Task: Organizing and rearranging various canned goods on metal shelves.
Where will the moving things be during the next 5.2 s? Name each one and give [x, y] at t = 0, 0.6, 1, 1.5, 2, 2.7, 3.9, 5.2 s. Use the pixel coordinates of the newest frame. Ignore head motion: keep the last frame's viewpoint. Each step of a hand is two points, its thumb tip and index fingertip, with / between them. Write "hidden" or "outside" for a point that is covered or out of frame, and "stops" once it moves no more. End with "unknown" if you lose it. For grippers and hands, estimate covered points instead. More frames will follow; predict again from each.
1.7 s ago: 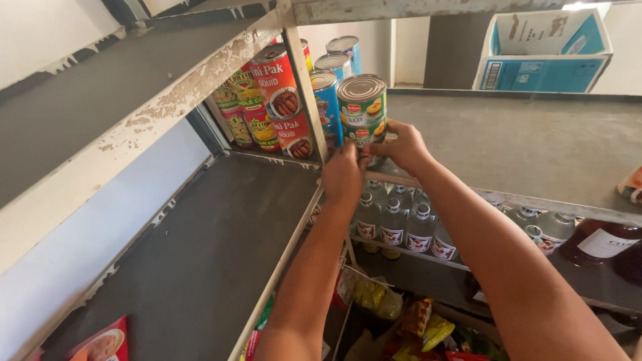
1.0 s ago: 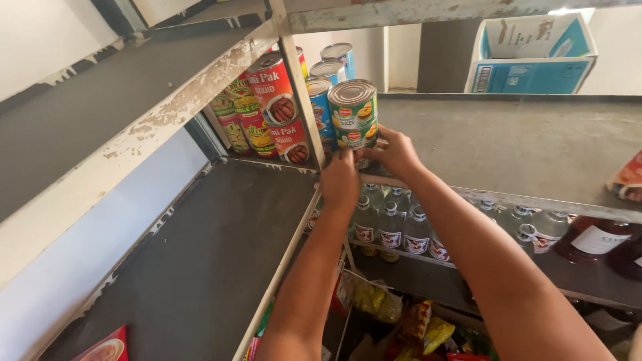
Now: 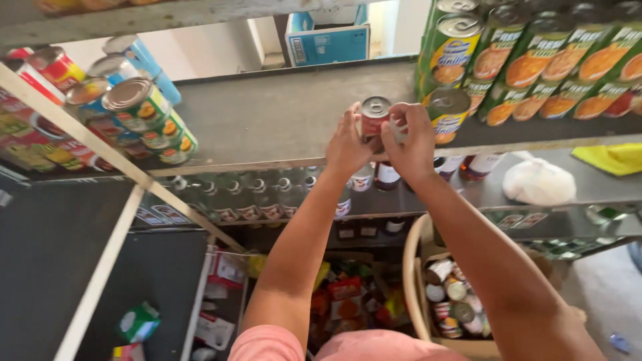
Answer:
small red Uni Pak squid can: [375, 120] [356, 122] [351, 122] [356, 112] [401, 95] [407, 98] stops
yellow-green Argentina Giniling can: [447, 113] [447, 113] [447, 113] [447, 113] [451, 111] [417, 119] [366, 102] [241, 134]
yellow-green Argentina Giniling can: [451, 50] [451, 50] [451, 50] [451, 50] [451, 50] [451, 50] [437, 45] [223, 94]
left hand: [381, 136]/[357, 104] [358, 139]/[340, 113] [349, 140]/[333, 110] [361, 128]/[342, 105] [409, 111]/[384, 88] [432, 135]/[407, 90] [383, 118]/[344, 82] [242, 150]/[210, 124]
right hand: [386, 125]/[393, 110] [359, 135]/[359, 120] [360, 128]/[362, 124] [372, 133]/[371, 125] [424, 124]/[486, 87] [419, 130]/[438, 96] [411, 74]/[456, 56] [202, 129]/[217, 99]

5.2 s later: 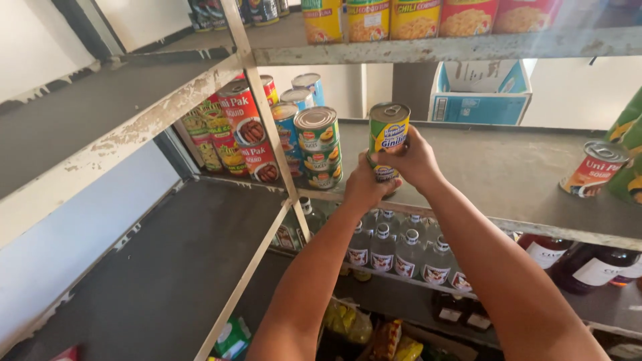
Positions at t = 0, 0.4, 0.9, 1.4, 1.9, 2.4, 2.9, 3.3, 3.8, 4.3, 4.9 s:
small red Uni Pak squid can: [594, 169] [594, 169] [594, 169] [594, 169] [594, 169] [594, 169] [594, 169] [594, 169] [594, 169] [591, 146] [550, 142]
yellow-green Argentina Giniling can: [385, 168] [381, 167] [375, 163] [361, 148] [350, 145] [346, 144] [347, 148] [343, 140] stops
yellow-green Argentina Giniling can: [389, 129] [381, 128] [373, 120] [359, 106] [340, 99] [330, 98] [328, 96] [333, 102] stops
left hand: [400, 181]/[372, 153] [396, 178]/[368, 155] [384, 173]/[360, 157] [378, 172]/[372, 169] [379, 171]/[363, 160] [375, 169]/[362, 159] [374, 168]/[365, 158] [372, 170]/[372, 166] [535, 177]/[530, 154] [613, 154]/[595, 126] outside
right hand: [376, 155]/[392, 132] [370, 162]/[385, 137] [367, 154]/[379, 131] [354, 138]/[366, 117] [343, 131]/[349, 110] [336, 127]/[340, 109] [339, 127]/[339, 111] [380, 149]/[382, 139] [578, 171]/[574, 171] [633, 181]/[638, 183] outside

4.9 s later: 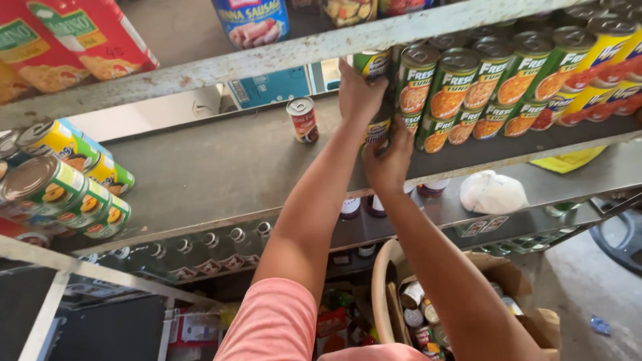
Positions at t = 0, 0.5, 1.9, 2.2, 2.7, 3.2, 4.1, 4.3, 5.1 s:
yellow-green Argentina Giniling can: [377, 130] [375, 126] [237, 178] [235, 184] [233, 186] [228, 190] [158, 169] [147, 160] [131, 157]
yellow-green Argentina Giniling can: [371, 65] [366, 72] [206, 145] [199, 145] [205, 144] [203, 146] [116, 135] [100, 129] [87, 125]
left hand: [382, 76]/[340, 53] [386, 81]/[358, 79] [227, 165]/[207, 139] [227, 166]/[202, 138] [228, 168]/[210, 141] [222, 172]/[216, 147] [157, 173]/[153, 172] [168, 180]/[171, 170] [174, 179]/[173, 177]
right hand: [377, 141]/[397, 116] [363, 147]/[393, 117] [226, 193]/[244, 148] [225, 191]/[229, 151] [228, 181]/[231, 146] [218, 185]/[216, 157] [135, 161]/[144, 142] [119, 155]/[129, 134] [107, 147]/[123, 135]

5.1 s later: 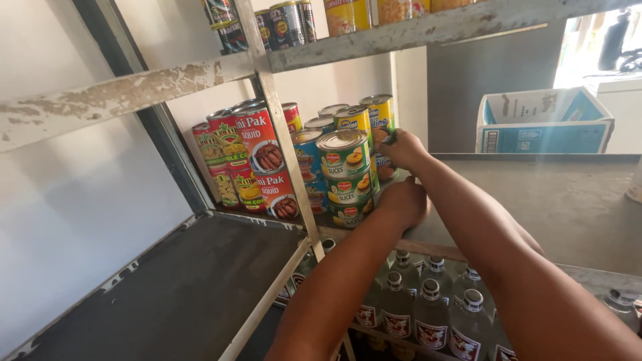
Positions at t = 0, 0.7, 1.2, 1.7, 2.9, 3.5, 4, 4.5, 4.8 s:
left hand: [424, 199]/[418, 198] [426, 202]/[418, 198] [427, 202]/[411, 179] [428, 206]/[428, 190] outside outside outside outside outside
right hand: [375, 147]/[387, 143] [374, 144]/[376, 145] [375, 149]/[372, 147] [416, 153]/[429, 141] outside outside outside outside outside

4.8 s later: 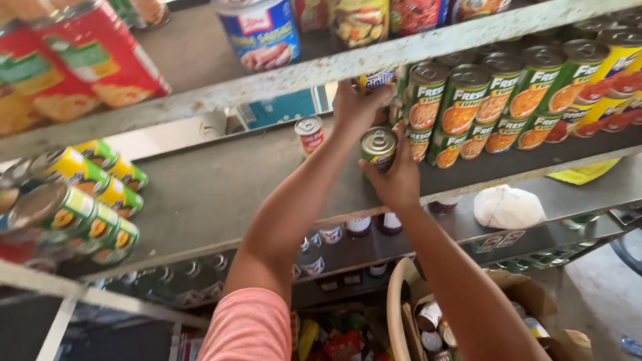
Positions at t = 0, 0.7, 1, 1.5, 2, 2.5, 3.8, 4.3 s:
yellow-green Argentina Giniling can: [378, 148] [368, 169] [370, 168] [369, 167] [350, 177] [265, 194] [141, 217] [138, 230]
yellow-green Argentina Giniling can: [375, 82] [369, 123] [372, 123] [370, 121] [348, 132] [248, 151] [91, 184] [80, 199]
left hand: [389, 88]/[367, 81] [375, 151]/[357, 116] [374, 152]/[359, 112] [374, 151]/[363, 117] [349, 158]/[344, 136] [256, 174]/[251, 151] [112, 228]/[97, 216] [99, 234]/[85, 223]
right hand: [361, 163]/[399, 125] [361, 167]/[385, 134] [364, 168]/[386, 132] [367, 161]/[382, 130] [344, 174]/[359, 138] [247, 190]/[259, 164] [114, 215]/[123, 182] [105, 230]/[114, 195]

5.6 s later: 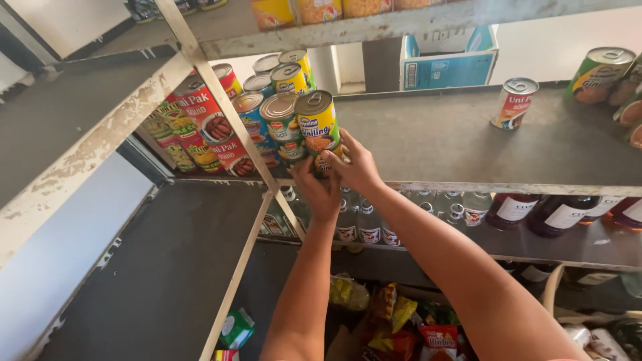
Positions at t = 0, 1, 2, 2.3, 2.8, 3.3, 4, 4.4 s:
yellow-green Argentina Giniling can: [600, 75] [600, 75] [623, 92] [606, 115] [551, 143] [455, 136] [359, 129] [359, 129]
left hand: [332, 166]/[310, 157] [611, 102]/[609, 81] [629, 109]/[629, 72] [622, 136]/[614, 97] [567, 162]/[569, 111] [441, 146]/[441, 128] [342, 165]/[306, 154] [347, 161]/[316, 155]
right hand: [324, 154]/[335, 128] [594, 133]/[599, 126] [610, 139]/[609, 143] [624, 141]/outside [569, 165]/[566, 129] [454, 157]/[467, 130] [354, 147]/[367, 117] [356, 147]/[366, 118]

